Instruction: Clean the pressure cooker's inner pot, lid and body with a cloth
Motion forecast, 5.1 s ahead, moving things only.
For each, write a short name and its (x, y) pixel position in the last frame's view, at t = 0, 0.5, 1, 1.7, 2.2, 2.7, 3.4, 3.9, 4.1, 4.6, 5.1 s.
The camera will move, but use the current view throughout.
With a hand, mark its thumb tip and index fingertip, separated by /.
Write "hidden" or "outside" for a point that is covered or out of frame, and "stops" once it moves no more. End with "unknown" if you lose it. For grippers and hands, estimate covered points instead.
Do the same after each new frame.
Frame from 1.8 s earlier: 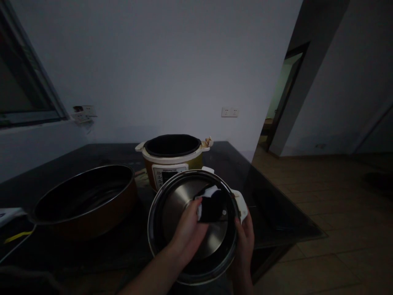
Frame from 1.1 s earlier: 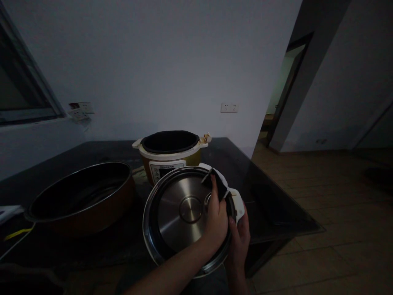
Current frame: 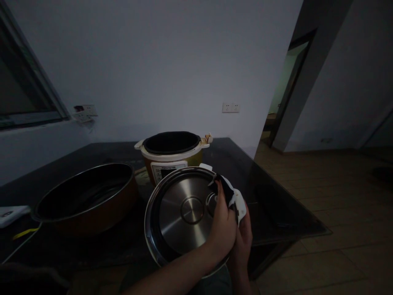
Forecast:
black and white cloth: (225, 191) (229, 207) (222, 203) (177, 186) (173, 184) (199, 177) (166, 190) (170, 186) (179, 180) (205, 181) (186, 185)
left hand: (234, 210)/(223, 181) (218, 224)/(237, 203) (213, 213)/(227, 205) (163, 194)/(176, 185) (160, 197)/(174, 184) (188, 186)/(203, 176) (155, 206)/(167, 191) (158, 202)/(171, 184) (168, 194)/(182, 178) (194, 194)/(211, 180) (174, 196)/(186, 181)

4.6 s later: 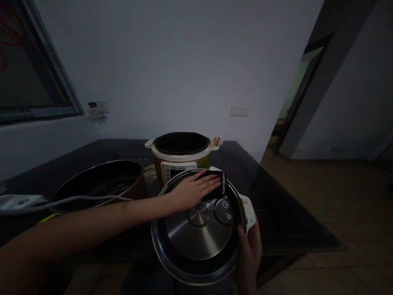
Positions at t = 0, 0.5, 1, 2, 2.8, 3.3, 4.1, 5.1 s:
black and white cloth: (214, 184) (194, 187) (177, 204) (211, 263) (217, 227) (222, 224) (223, 229) (224, 235)
left hand: (202, 196)/(220, 183) (182, 197)/(195, 182) (166, 221)/(175, 201) outside/(213, 262) (203, 216)/(207, 218) (218, 227)/(216, 210) (221, 223)/(225, 216) (227, 234)/(230, 221)
right hand: (240, 227)/(250, 213) (240, 226)/(250, 213) (241, 227)/(252, 213) (241, 225)/(251, 213) (243, 225)/(259, 214) (248, 229)/(243, 213) (236, 224)/(234, 227) (236, 226)/(231, 219)

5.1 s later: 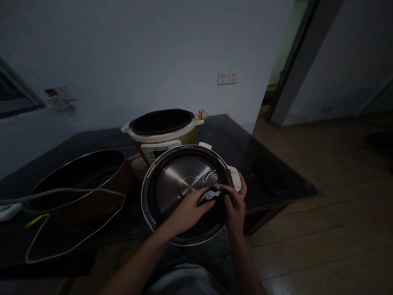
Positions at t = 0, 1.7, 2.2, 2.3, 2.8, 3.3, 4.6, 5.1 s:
pressure cooker lid: (187, 193) (200, 206) (205, 209) (206, 211) (200, 197) (163, 183) (166, 173) (166, 173)
black and white cloth: (212, 203) hidden (283, 232) (279, 224) (259, 190) (225, 160) (213, 150) (201, 142)
left hand: (215, 202)/(218, 190) (225, 246)/(235, 226) (226, 255)/(247, 230) (228, 263)/(247, 228) (189, 239)/(204, 213) (136, 211)/(134, 191) (123, 167)/(133, 166) (125, 169)/(135, 167)

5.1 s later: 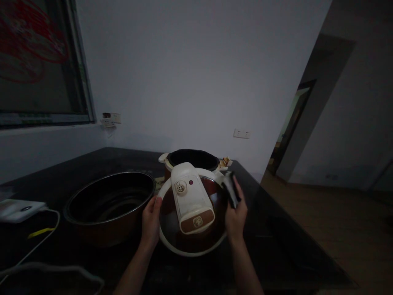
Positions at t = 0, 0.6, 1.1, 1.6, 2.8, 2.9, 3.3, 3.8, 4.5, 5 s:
pressure cooker lid: (193, 211) (192, 207) (193, 206) (193, 207) (193, 199) stops
black and white cloth: (232, 189) (198, 173) (196, 174) (218, 211) (194, 169) (191, 168) (188, 164) (222, 182) (208, 165) (227, 190)
left hand: (162, 198)/(165, 197) (161, 196)/(164, 194) (161, 197)/(164, 196) (160, 196)/(160, 190) (182, 161)/(186, 162) (181, 162)/(185, 163) (184, 164)/(184, 165) (184, 164)/(188, 162) stops
right hand: (230, 196)/(235, 181) (193, 174)/(193, 162) (195, 180)/(191, 166) (219, 225)/(217, 207) (201, 182)/(190, 164) (196, 173)/(189, 160) (196, 167)/(187, 157) (220, 187)/(225, 173) (208, 166)/(210, 157) (225, 191)/(226, 184)

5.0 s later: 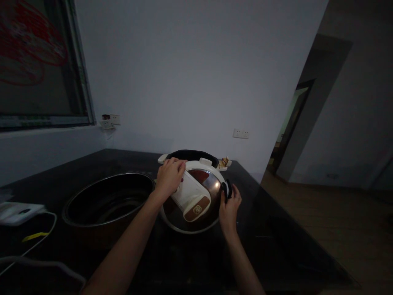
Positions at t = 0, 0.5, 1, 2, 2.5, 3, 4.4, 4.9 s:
black and white cloth: (227, 190) (213, 169) (225, 217) (193, 178) (192, 190) (184, 199) (183, 202) (177, 170)
left hand: (185, 164)/(187, 162) (184, 164)/(187, 162) (185, 163)/(187, 162) (177, 166)/(181, 158) (177, 166)/(178, 162) (177, 165)/(178, 161) (175, 164)/(178, 160) (170, 161)/(179, 162)
right hand: (224, 191)/(226, 184) (212, 172)/(213, 160) (221, 215)/(225, 203) (194, 193)/(186, 178) (201, 208)/(185, 195) (184, 214)/(177, 212) (171, 219)/(166, 205) (185, 185)/(170, 167)

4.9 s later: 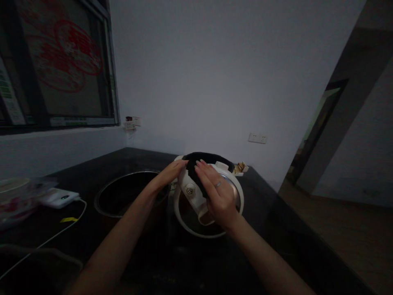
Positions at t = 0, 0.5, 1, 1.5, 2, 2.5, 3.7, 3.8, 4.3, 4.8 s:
pressure cooker lid: (208, 200) (208, 201) (208, 200) (209, 201) (209, 200) (209, 201) (217, 200) stops
black and white cloth: (196, 173) (182, 172) (182, 167) (179, 180) (204, 185) (203, 192) (191, 196) (188, 204) (189, 212) (188, 221)
left hand: (187, 163)/(195, 164) (180, 161)/(188, 159) (176, 165)/(182, 162) (183, 165)/(188, 164) (194, 170)/(193, 164) (196, 172)/(195, 168) (220, 177)/(211, 173) stops
right hand: (203, 188)/(190, 170) (180, 192)/(174, 179) (181, 173)/(181, 163) (181, 198)/(172, 190) (207, 207)/(196, 188) (209, 213)/(195, 199) (183, 219)/(177, 203) (184, 228)/(176, 213) (189, 232)/(178, 219) (185, 244)/(179, 234)

